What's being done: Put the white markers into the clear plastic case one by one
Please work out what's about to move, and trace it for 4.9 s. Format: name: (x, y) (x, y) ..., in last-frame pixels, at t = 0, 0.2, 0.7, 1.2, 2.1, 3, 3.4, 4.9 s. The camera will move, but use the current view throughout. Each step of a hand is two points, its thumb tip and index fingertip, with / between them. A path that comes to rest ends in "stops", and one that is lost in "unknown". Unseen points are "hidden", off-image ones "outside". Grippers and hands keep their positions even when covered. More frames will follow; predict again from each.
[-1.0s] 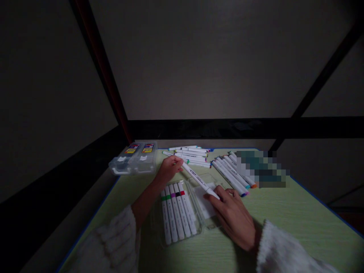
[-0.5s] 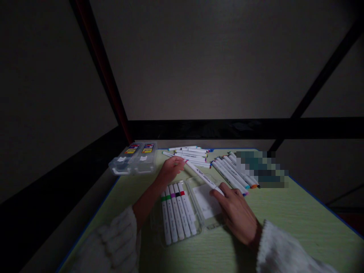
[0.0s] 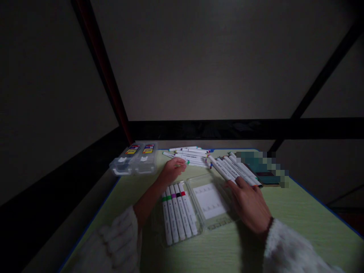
white marker with magenta end: (223, 173) (230, 172) (235, 173) stops
left hand: (187, 166)/(186, 164) (187, 167)/(187, 165) (187, 169)/(186, 164) (187, 170)/(186, 164) (187, 172)/(187, 167) (185, 172)/(185, 170) (186, 174)/(186, 167) (181, 171)/(185, 170)
right hand: (236, 193)/(226, 187) (244, 192)/(233, 184) (249, 190)/(239, 181) (248, 186)/(243, 179) (245, 188)/(243, 183) (229, 193)/(224, 189) (227, 196)/(221, 190) (226, 198)/(220, 196)

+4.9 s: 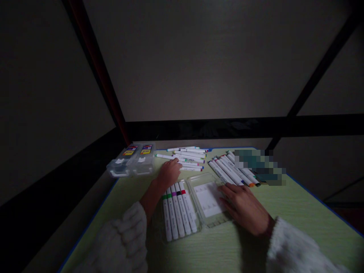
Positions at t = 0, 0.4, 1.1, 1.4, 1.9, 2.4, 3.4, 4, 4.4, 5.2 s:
white marker with brown end: (190, 168) (186, 171) (183, 171) (185, 169) (189, 172) (193, 181) (195, 190) (194, 191) (193, 193) (193, 196)
left hand: (179, 171)/(183, 170) (175, 171)/(179, 171) (173, 170)/(175, 170) (175, 165)/(176, 166) (176, 164)/(177, 167) (181, 169)/(179, 172) (185, 173)/(182, 176) (187, 174)/(181, 173) (185, 174)/(181, 174) (186, 177)/(184, 176)
right hand: (224, 198)/(218, 195) (220, 200)/(215, 200) (204, 228)/(210, 231) (205, 228)/(210, 231) (206, 220)/(211, 226) (213, 207)/(208, 207) (211, 208)/(205, 203) (209, 211)/(199, 204) (205, 214)/(205, 219) (202, 219)/(201, 221)

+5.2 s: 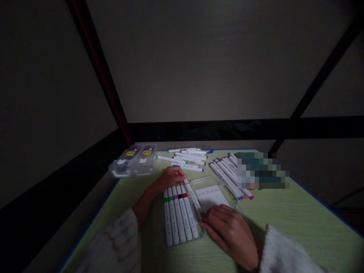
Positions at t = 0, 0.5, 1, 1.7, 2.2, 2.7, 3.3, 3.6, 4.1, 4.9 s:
white marker with brown end: (194, 198) (193, 201) (193, 203) (193, 206) (194, 209) stops
left hand: (187, 179)/(185, 178) (187, 181)/(187, 180) (188, 182)/(188, 182) (188, 185)/(187, 185) (189, 187)/(187, 186) (189, 187)/(188, 185) (190, 188)/(188, 185) (189, 187)/(188, 185) stops
right hand: (203, 222)/(202, 224) (201, 226)/(200, 226) (198, 230)/(197, 227) (199, 230)/(193, 217) (199, 240)/(193, 214) (200, 244)/(193, 216) (199, 244)/(193, 217) (199, 247)/(193, 217) stops

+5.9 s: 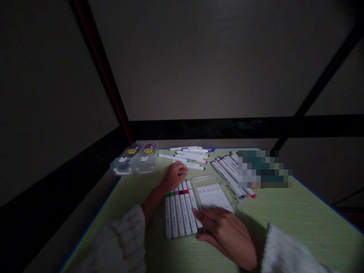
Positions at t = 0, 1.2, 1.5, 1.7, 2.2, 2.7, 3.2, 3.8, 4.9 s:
left hand: (185, 174)/(188, 173) (183, 174)/(187, 167) (183, 173)/(187, 167) (182, 173)/(187, 168) (183, 174)/(185, 174) (181, 174)/(183, 173) (181, 173)/(183, 172) (183, 166)/(184, 166) (188, 170)/(187, 167)
right hand: (198, 243)/(192, 213) (197, 241)/(192, 213) (198, 241)/(192, 213) (198, 241)/(192, 213) (198, 241)/(192, 213) (199, 240)/(192, 212) (198, 240)/(192, 213) (199, 240)/(192, 212) (207, 215)/(201, 208)

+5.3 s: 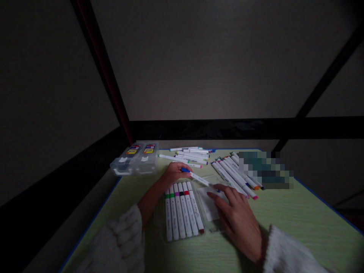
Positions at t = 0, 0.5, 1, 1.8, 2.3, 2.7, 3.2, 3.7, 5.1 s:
white marker with blue cap: (199, 179) (201, 184) (200, 189) (201, 195) (199, 198) (200, 199) (201, 201) (202, 202) (204, 204)
left hand: (192, 176)/(192, 173) (194, 178)/(194, 176) (193, 177)/(192, 170) (192, 178)/(193, 175) (193, 180)/(193, 177) (193, 180)/(194, 178) (194, 181)/(195, 179) (195, 183)/(196, 181) (194, 182)/(199, 182)
right hand: (222, 207)/(207, 195) (223, 210)/(206, 200) (215, 213)/(204, 208) (209, 217)/(201, 210) (205, 222)/(201, 217) (206, 222)/(202, 221) (209, 226)/(203, 225) (210, 228)/(204, 229) (210, 243)/(203, 202)

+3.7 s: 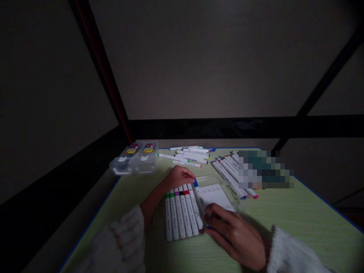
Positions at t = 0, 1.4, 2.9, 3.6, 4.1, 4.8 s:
white marker with blue cap: (202, 202) (204, 204) (203, 204) (200, 205) (195, 204) (193, 203)
clear plastic marker case: (199, 206) (199, 206) (198, 207) (196, 206) (191, 206) (190, 205)
left hand: (195, 182)/(196, 180) (194, 182)/(199, 181) (193, 181)/(198, 183) (191, 181)/(196, 183) (187, 179)/(192, 182) (183, 172)/(188, 170)
right hand: (210, 228)/(204, 229) (210, 243)/(203, 201) (212, 236)/(202, 206) (208, 237)/(198, 208) (200, 237)/(194, 208) (198, 236)/(193, 210)

